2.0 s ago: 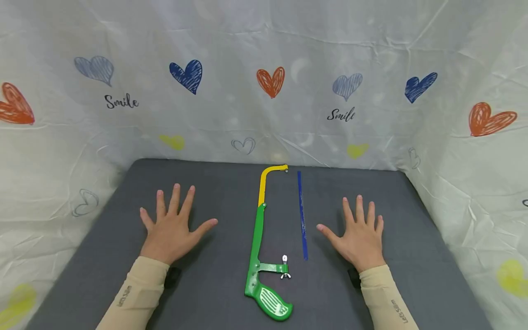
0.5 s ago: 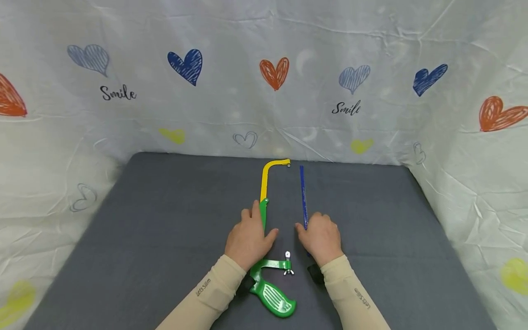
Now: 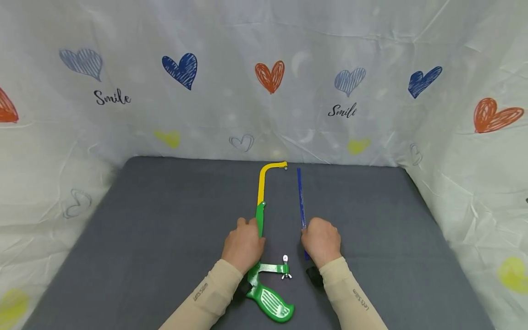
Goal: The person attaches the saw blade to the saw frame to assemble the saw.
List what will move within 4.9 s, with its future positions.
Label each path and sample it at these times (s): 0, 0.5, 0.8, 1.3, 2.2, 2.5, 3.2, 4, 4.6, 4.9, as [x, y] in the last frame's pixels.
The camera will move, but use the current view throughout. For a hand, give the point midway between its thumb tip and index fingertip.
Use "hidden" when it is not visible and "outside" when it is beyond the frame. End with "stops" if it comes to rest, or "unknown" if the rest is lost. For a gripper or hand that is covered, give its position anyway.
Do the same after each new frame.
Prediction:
blue saw blade: [302, 212] [302, 212] [300, 212] [298, 213] [291, 210] [288, 211] stops
right hand: [290, 232] [289, 233] [287, 231] [283, 226] [276, 225] [272, 226] [270, 228] [270, 232] stops

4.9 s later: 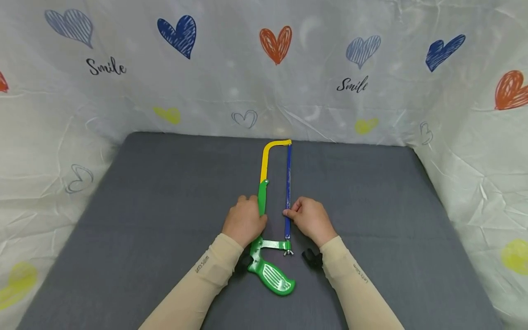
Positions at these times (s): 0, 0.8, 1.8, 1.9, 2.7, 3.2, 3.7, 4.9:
left hand: [246, 209] [242, 209] [247, 225] [247, 226] [247, 225] [246, 226] [246, 225] [246, 234]
right hand: [272, 213] [277, 241] [272, 253] stops

